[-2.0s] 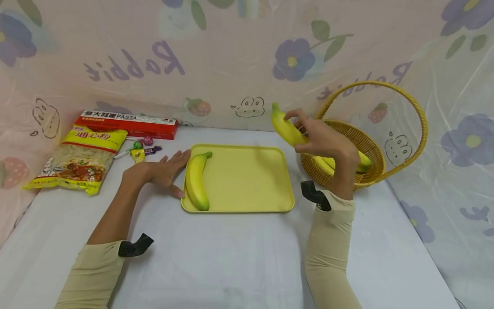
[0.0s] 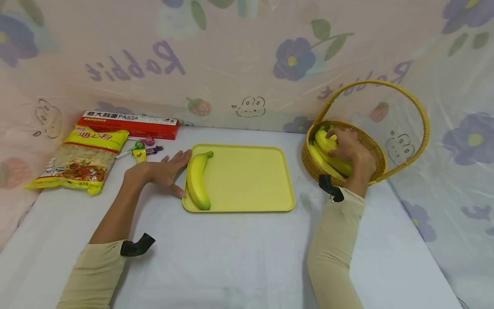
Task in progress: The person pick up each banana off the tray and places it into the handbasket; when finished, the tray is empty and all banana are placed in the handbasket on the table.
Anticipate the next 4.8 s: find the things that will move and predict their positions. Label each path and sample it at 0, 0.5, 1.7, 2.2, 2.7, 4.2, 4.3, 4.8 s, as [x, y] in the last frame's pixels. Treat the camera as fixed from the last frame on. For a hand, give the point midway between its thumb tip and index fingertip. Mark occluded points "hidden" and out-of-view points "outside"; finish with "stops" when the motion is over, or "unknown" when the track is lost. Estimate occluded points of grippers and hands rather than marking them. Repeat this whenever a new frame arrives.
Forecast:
right hand: [331, 145] [334, 141] [336, 135] [324, 129] [302, 130] [201, 164] [197, 168] [192, 184]

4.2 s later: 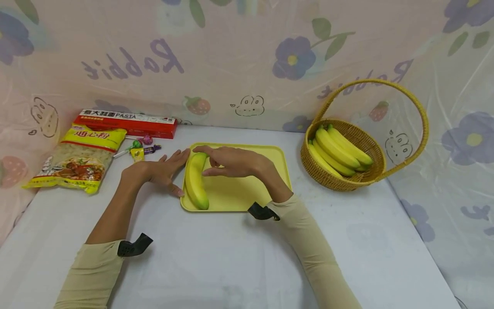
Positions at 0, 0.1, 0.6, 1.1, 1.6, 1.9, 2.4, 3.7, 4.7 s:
yellow banana: [195, 179] [195, 179] [196, 180] [203, 183] [214, 169] [229, 156] [258, 137] [333, 144] hidden
right hand: [200, 164] [196, 168] [191, 184] [194, 188] [206, 174] [222, 157] [254, 132] [333, 137] unknown

